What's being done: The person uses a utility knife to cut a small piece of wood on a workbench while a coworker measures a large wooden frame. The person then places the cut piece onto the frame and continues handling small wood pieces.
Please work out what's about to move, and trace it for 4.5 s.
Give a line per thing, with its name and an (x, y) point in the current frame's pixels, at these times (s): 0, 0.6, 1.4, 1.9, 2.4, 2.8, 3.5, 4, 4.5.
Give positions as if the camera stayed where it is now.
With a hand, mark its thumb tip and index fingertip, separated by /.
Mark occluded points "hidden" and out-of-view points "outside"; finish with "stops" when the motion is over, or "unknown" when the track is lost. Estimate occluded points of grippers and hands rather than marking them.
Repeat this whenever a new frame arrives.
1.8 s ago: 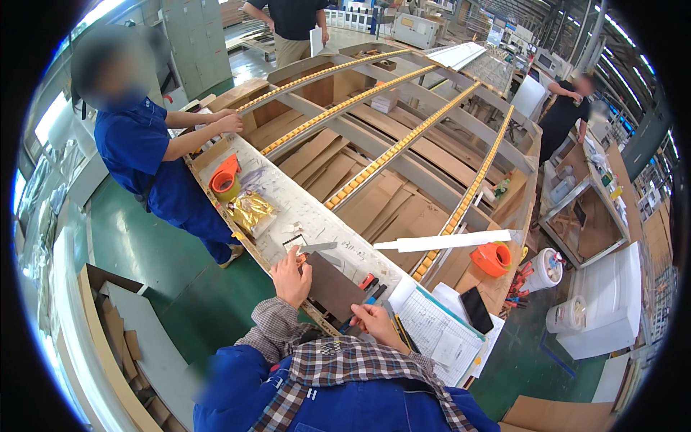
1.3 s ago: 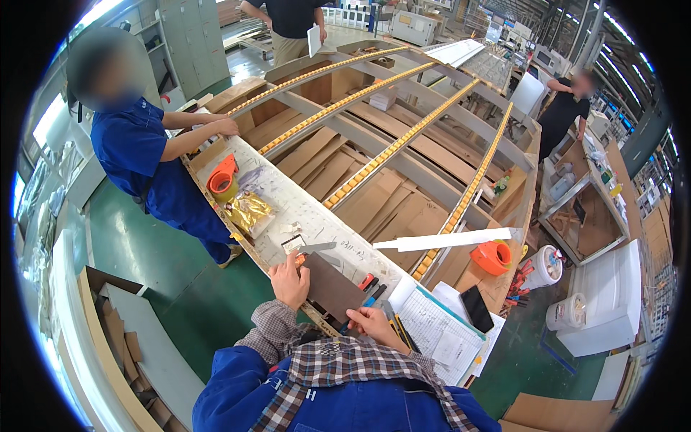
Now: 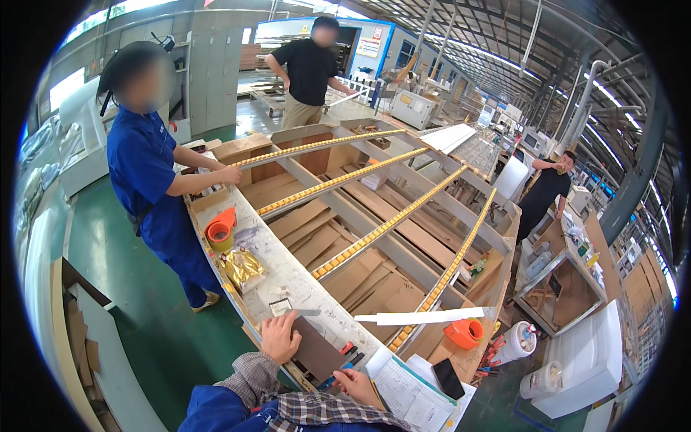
left hand: (296, 333)/(293, 313) (281, 331)/(277, 304) (291, 321)/(295, 299) (289, 320)/(290, 300) (290, 323)/(293, 301) (305, 340)/(315, 315) (310, 343)/(319, 317) (310, 336)/(319, 319) (296, 332)/(305, 321)
right hand: (335, 372)/(332, 374) (337, 371)/(343, 360) (342, 370)/(347, 361) (337, 373)/(342, 364) (336, 372)/(341, 364) (338, 372)/(339, 363) (342, 365)/(347, 355) (343, 358)/(341, 355) (328, 355)/(326, 356)

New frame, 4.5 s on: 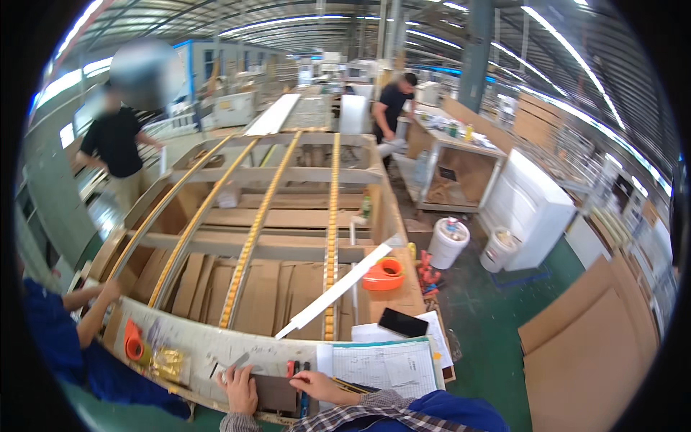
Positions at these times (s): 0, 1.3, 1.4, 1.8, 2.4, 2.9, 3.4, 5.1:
dark brown wood piece: (274, 393) (284, 388) (285, 388) (285, 389) (284, 389) (286, 387) (288, 386) (273, 385)
left hand: (252, 382)/(250, 369) (261, 376)/(262, 365) (262, 376)/(263, 366) (263, 377)/(264, 366) (262, 377)/(263, 367) (265, 375)/(266, 365) (266, 375)/(268, 366) (229, 379)/(222, 369)
right hand: (291, 382)/(293, 382) (303, 379)/(303, 379) (304, 379)/(304, 379) (304, 379)/(303, 380) (304, 380)/(304, 380) (305, 380)/(306, 382) (305, 385)/(308, 387) (302, 390)/(308, 395)

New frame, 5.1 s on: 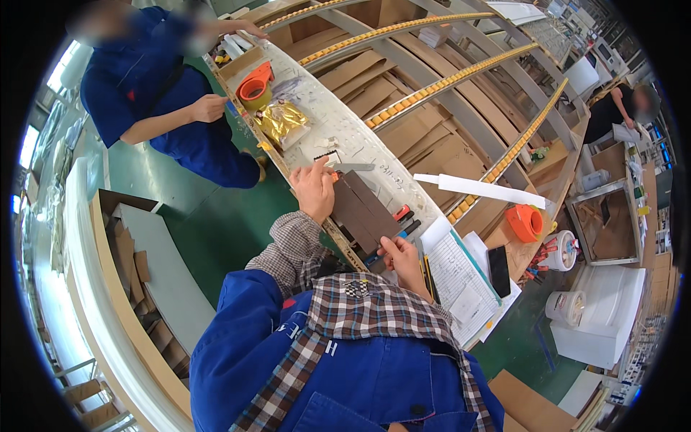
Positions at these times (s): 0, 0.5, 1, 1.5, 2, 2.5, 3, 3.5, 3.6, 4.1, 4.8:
left hand: (327, 174)/(328, 160) (325, 175)/(328, 160) (329, 177)/(333, 160) (328, 177)/(332, 160) (312, 183)/(310, 169) (313, 186)/(315, 170) (315, 188)/(318, 172) (316, 187)/(319, 170) (317, 188)/(320, 168) (329, 190)/(327, 156) (326, 193)/(323, 158)
right hand: (383, 237)/(382, 245) (382, 238)/(381, 248) (381, 239)/(380, 247) (381, 238)/(378, 247) (371, 246)/(371, 257) (371, 247)/(371, 257) (371, 247)/(371, 256) (373, 246)/(371, 254) (377, 246)/(374, 251) (397, 239)/(391, 240) (393, 236)/(389, 239)

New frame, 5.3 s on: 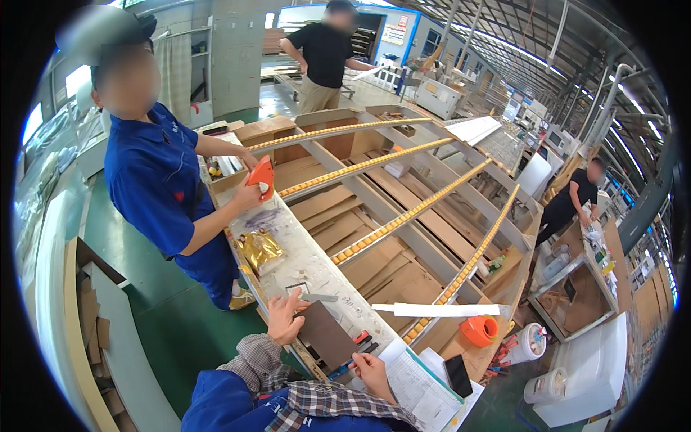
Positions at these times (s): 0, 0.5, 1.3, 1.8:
left hand: (302, 319)/(298, 289) (312, 320)/(304, 295) (350, 343)/(354, 317) (349, 344)/(341, 329)

